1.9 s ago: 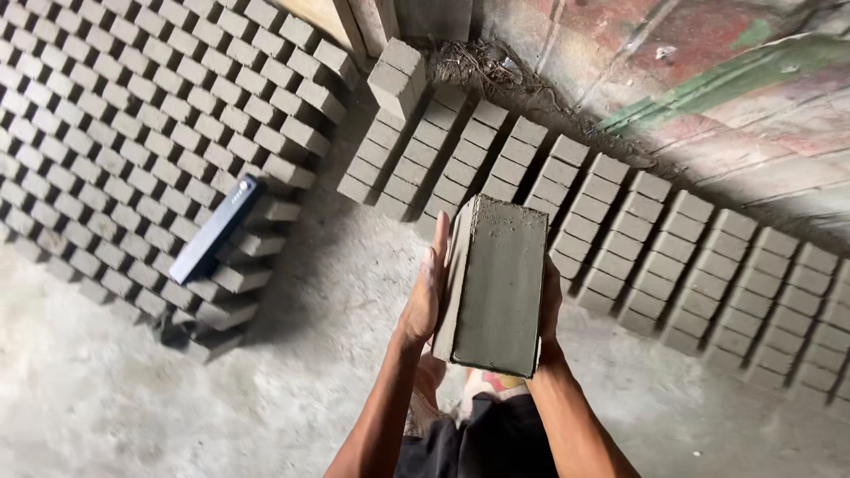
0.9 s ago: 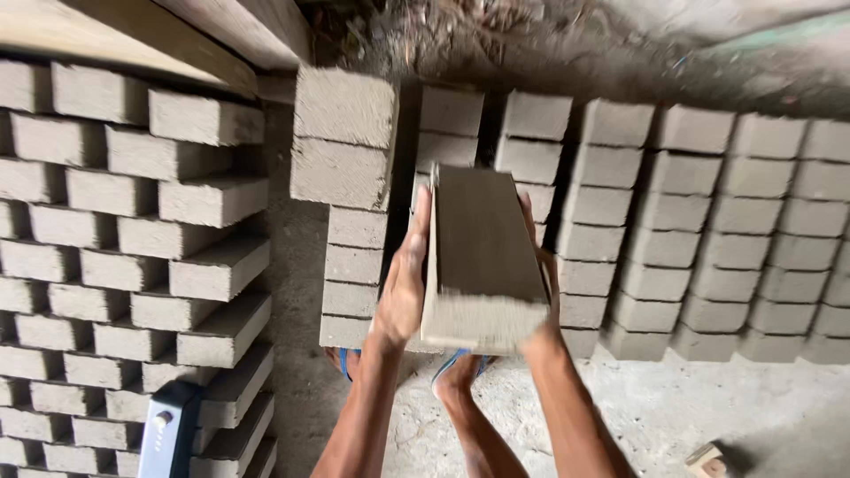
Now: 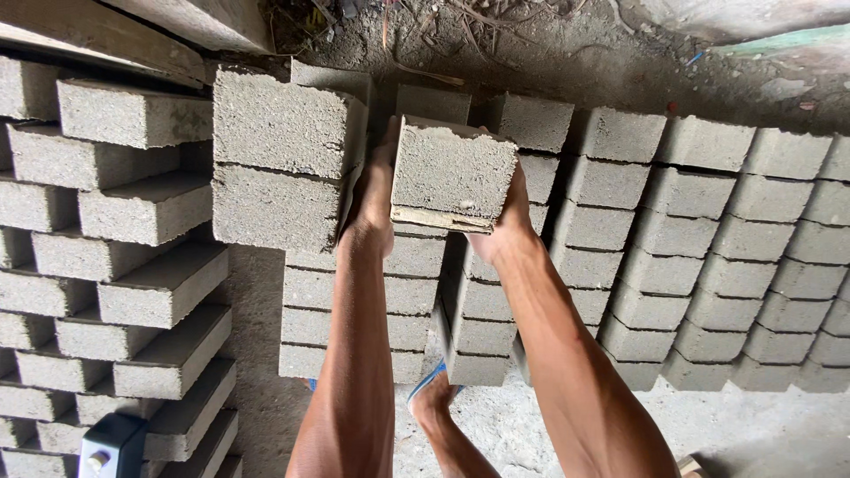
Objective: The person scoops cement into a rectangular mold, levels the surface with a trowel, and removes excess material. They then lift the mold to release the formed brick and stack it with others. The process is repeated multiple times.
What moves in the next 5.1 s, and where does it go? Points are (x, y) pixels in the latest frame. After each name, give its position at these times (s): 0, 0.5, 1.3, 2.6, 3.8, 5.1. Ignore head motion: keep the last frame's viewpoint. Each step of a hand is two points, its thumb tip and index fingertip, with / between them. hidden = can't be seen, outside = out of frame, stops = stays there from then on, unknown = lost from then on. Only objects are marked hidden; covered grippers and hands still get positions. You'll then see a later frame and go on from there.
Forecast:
fresh cement brick: (454, 170) (449, 157) (522, 265) hidden hidden hidden
black rectangular base plate: (442, 219) (442, 206) outside outside outside outside
left hand: (394, 128)/(360, 107) (389, 108)/(381, 107) outside outside outside outside
right hand: (493, 146)/(459, 148) (495, 164)/(474, 155) outside outside outside outside

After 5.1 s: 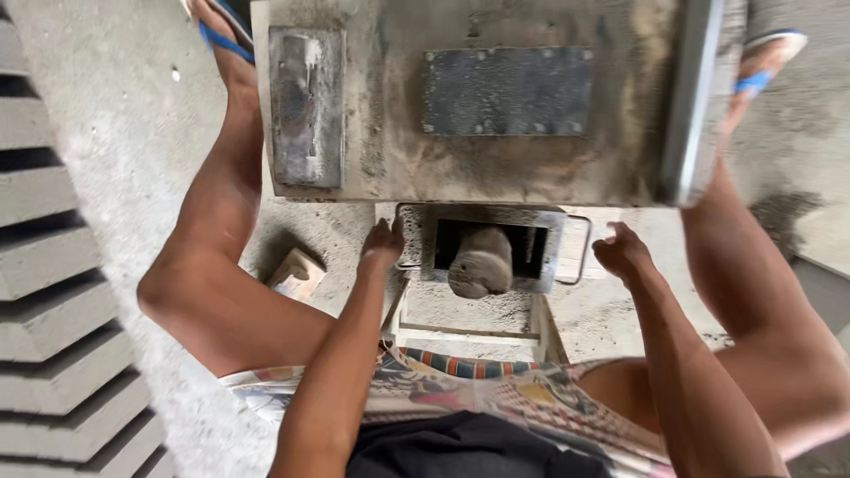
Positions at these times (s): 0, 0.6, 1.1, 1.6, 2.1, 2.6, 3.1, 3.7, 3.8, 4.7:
metal brick mold with handles: (489, 250) (498, 294) (523, 96) (517, 103) stops
left hand: (402, 219)/(385, 225) (369, 252)/(384, 278) (356, 60)/(378, 93) outside outside outside outside outside outside outside
right hand: (602, 256)/(609, 230) (651, 267)/(631, 296) (704, 45)/(677, 55) outside outside outside outside outside outside outside

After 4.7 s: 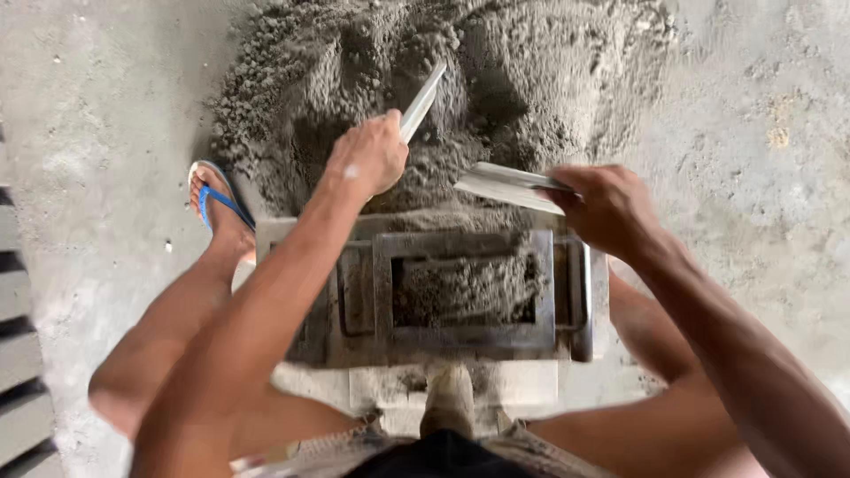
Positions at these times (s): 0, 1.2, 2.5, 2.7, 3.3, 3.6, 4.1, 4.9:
small metal scraper plate: (420, 106) (369, 178) (412, 253) (325, 276) (448, 131) (430, 150) stops
small metal scraper plate: (511, 187) (431, 217) (551, 268) (603, 311) (490, 144) (477, 121) (507, 147) (507, 147)
wooden tamper block: (271, 422) (271, 422) (271, 422) (271, 422) (271, 422) (271, 422) (271, 422) (106, 338)
left hand: (400, 152)/(394, 130) (363, 207)/(351, 187) (391, 279)/(428, 242) (319, 319)/(314, 297) (434, 161)/(429, 154) (317, 139)/(324, 137) (232, 377)/(219, 363) (84, 370)/(55, 344)
right hand: (551, 198)/(547, 198) (476, 227)/(465, 225) (623, 326)/(612, 329) (607, 334)/(606, 353) (505, 165)/(517, 147) (475, 117)/(490, 134) (128, 354)/(148, 342) (72, 285)/(113, 310)

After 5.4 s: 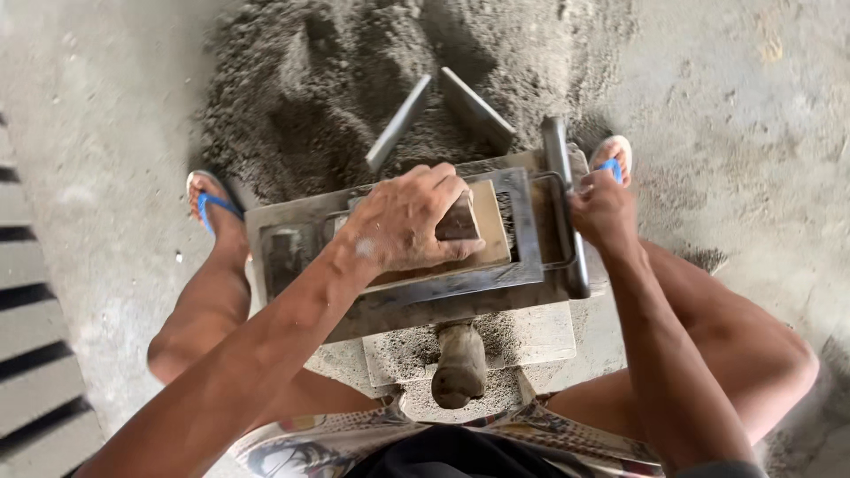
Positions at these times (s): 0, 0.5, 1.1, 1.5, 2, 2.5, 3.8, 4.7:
wooden tamper block: (438, 228) (455, 228) (458, 249) (446, 237) (441, 247) (444, 237) (453, 245) (421, 232)
steel pipe: (566, 207) (579, 197) (565, 271) (555, 267) (511, 296) (478, 302) (550, 317) (551, 226)
left hand: (479, 258)/(456, 209) (515, 255)/(486, 214) (487, 280)/(450, 192) (414, 296)/(400, 220) (418, 296)/(397, 219) (417, 298)/(397, 221) (437, 294)/(411, 210) (422, 266)/(418, 218)
right hand: (566, 203)/(579, 191) (565, 193)/(582, 199) (557, 290)/(556, 265) (528, 317)/(521, 283) (485, 314)/(478, 306) (469, 281)/(463, 301) (542, 281)/(521, 317) (472, 254)/(442, 217)

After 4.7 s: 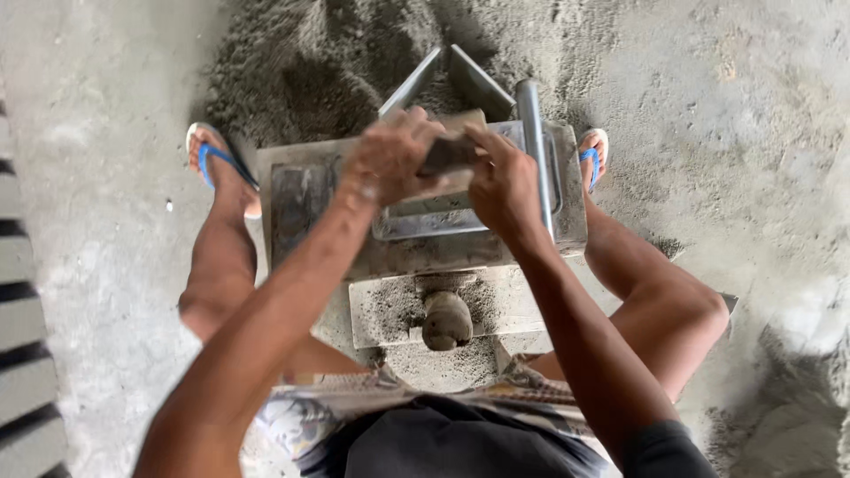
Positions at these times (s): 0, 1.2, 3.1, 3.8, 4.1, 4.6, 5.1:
wooden tamper block: (436, 154) (270, 356) stops
wide flat metal trowel: (728, 303) hidden (620, 338) (776, 312) (687, 229) (534, 233) (390, 223)
left hand: (428, 198)/(430, 149) (280, 188)/(268, 162) (762, 318)/(728, 298) (796, 263)/(785, 241) (588, 176)/(587, 148) (398, 195)/(397, 165) (323, 191)/(328, 156)
right hand: (479, 174)/(457, 140) (336, 232)/(328, 204) (618, 332)/(611, 336) (771, 331)/(785, 338) (679, 266)/(696, 263) (500, 249)/(516, 244) (401, 224)/(424, 182)

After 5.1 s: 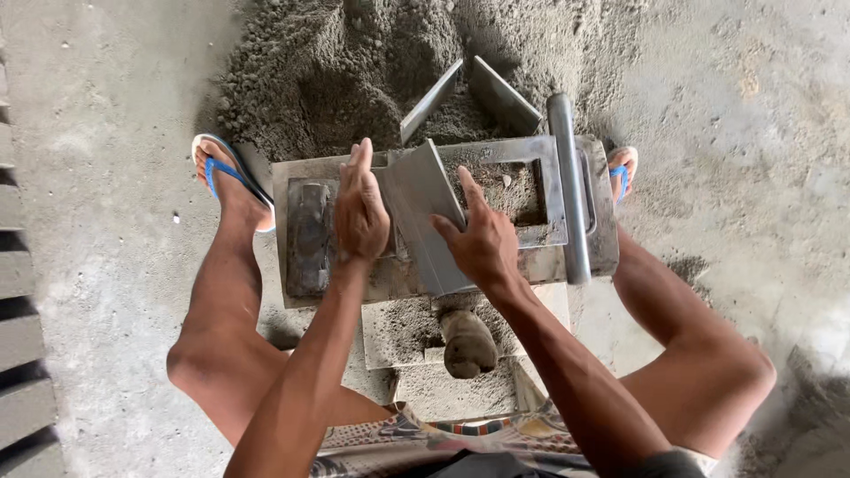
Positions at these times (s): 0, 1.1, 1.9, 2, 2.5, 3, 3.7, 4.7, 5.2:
wide flat metal trowel: (432, 216) (575, 138) (500, 181) (520, 181) (614, 165) (562, 140) (554, 156) (399, 120) outside
left hand: (366, 181)/(368, 144) (429, 177)/(426, 143) (426, 178)/(426, 146) (429, 178)/(426, 147) (524, 171)/(500, 144) (444, 129)/(451, 136) (437, 183)/(426, 148) (309, 117)/(366, 75) (797, 243)/(816, 228)
right hand: (446, 218)/(472, 172) (580, 149)/(602, 148) (515, 192)/(542, 196) (524, 192)/(552, 197) (629, 167)/(644, 184) (563, 160)/(586, 152) (562, 175)/(563, 169) (417, 168)/(416, 163) outside

